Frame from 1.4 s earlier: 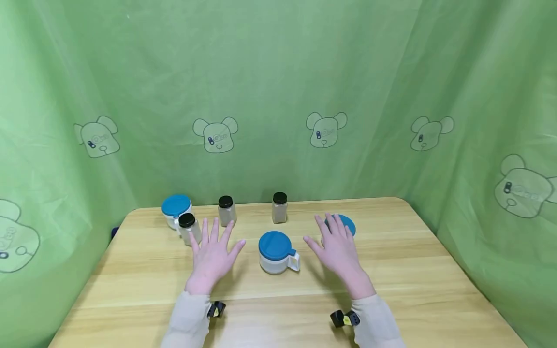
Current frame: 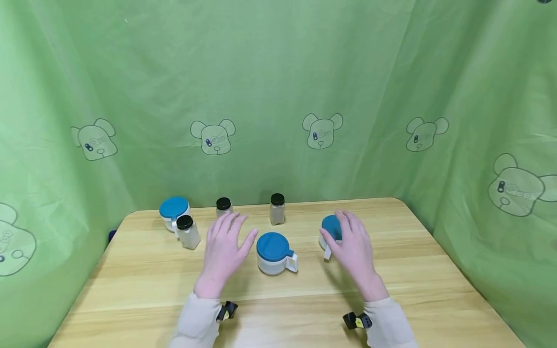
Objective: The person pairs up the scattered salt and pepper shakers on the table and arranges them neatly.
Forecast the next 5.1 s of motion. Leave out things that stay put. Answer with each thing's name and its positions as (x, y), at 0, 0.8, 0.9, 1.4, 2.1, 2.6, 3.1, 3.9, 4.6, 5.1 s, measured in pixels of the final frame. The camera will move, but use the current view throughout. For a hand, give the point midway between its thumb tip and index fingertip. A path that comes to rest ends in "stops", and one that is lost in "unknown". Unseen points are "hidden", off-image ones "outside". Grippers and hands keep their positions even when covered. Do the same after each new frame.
left hand: (266, 223) (289, 217) (291, 217) (297, 213) (300, 200) (293, 188) (285, 195) (287, 199) stops
right hand: (341, 220) (345, 222) (346, 222) (347, 223) (353, 227) stops

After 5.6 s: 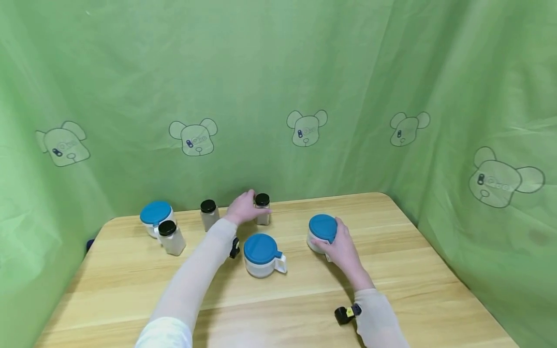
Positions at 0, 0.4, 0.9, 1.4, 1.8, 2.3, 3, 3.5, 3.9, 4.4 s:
white seasoning pot with blue lid: (322, 233) (322, 233) (322, 233) (322, 234) (323, 233) (323, 233) (326, 232) (327, 231) (329, 232) (336, 234)
glass shaker with black cap: (263, 209) (262, 209) (260, 210) (260, 210) (259, 211) (258, 212) (259, 213) (255, 215) (250, 218) (244, 222)
left hand: (278, 203) (278, 201) (276, 204) (274, 203) (275, 207) (275, 210) (275, 209) (271, 209) (264, 210) (259, 216)

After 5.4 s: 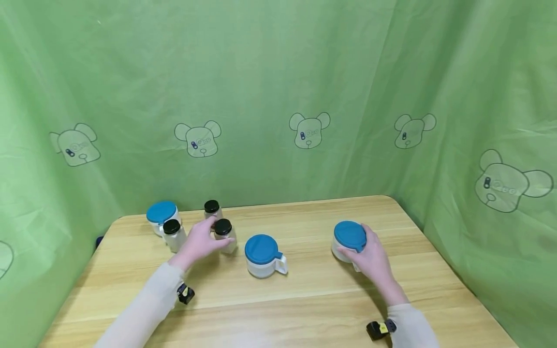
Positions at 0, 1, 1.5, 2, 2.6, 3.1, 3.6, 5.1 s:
white seasoning pot with blue lid: (348, 241) (358, 239) stops
glass shaker with black cap: (225, 236) (227, 259) (242, 272) (258, 282) (285, 291) (304, 286) (318, 277) (329, 251)
left hand: (242, 228) (246, 253) (261, 268) (277, 277) (303, 287) (322, 283) (335, 274) (346, 249)
right hand: (364, 234) (374, 232) stops

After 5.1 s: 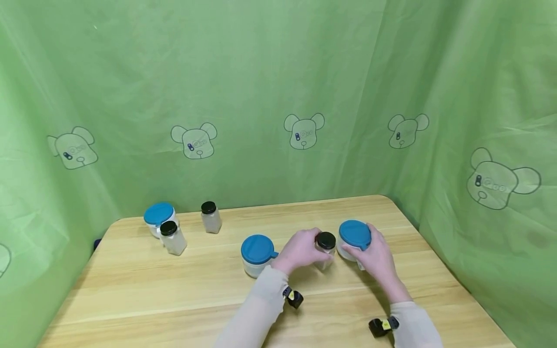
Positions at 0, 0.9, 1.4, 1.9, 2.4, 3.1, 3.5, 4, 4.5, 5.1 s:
glass shaker with black cap: (325, 250) (330, 243) stops
left hand: (341, 248) (347, 242) (348, 240) (349, 239) (350, 240) (350, 238) (346, 230) (343, 230) (330, 245) (313, 261)
right hand: (369, 232) (372, 233) (373, 233) (374, 233) (375, 233) (375, 233) (379, 229) (388, 219) (377, 218) (353, 228)

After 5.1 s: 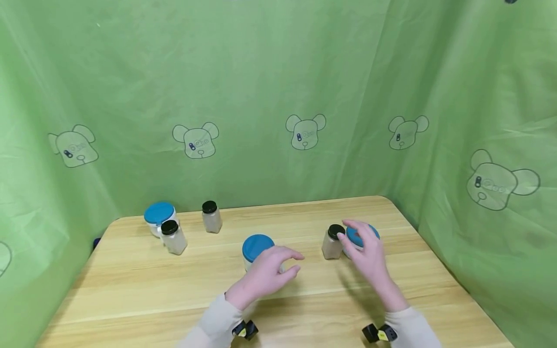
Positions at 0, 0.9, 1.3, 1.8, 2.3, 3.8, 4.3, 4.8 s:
left hand: (315, 261) (279, 249) (259, 235) (240, 222) (227, 212) stops
right hand: (354, 228) (314, 236) (292, 233) (277, 239) (272, 245) stops

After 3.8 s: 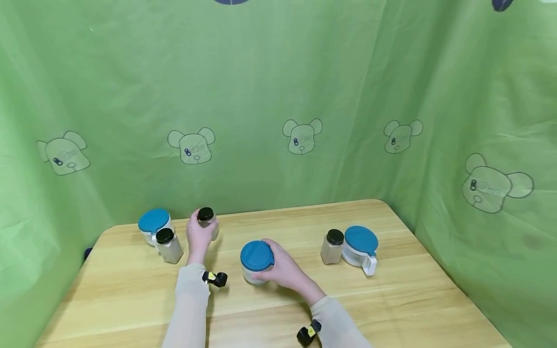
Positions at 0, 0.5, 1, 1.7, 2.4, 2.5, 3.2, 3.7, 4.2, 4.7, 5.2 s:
white seasoning pot with blue lid: (257, 262) (257, 262) (256, 262) (257, 257) (266, 247) (267, 246) (281, 245) (288, 249) (291, 253) stops
glass shaker with black cap: (208, 223) (208, 223) (208, 223) (207, 225) (218, 229) (219, 230) (236, 238) (247, 244) (255, 249) (257, 252) (258, 254)
left hand: (224, 214) (223, 217) (222, 217) (222, 217) (233, 222) (234, 223) (254, 232) (264, 238) (272, 242) (273, 244) (275, 247)
right hand: (272, 254) (271, 254) (271, 254) (271, 249) (280, 239) (281, 239) (296, 237) (302, 240) (305, 245) stops

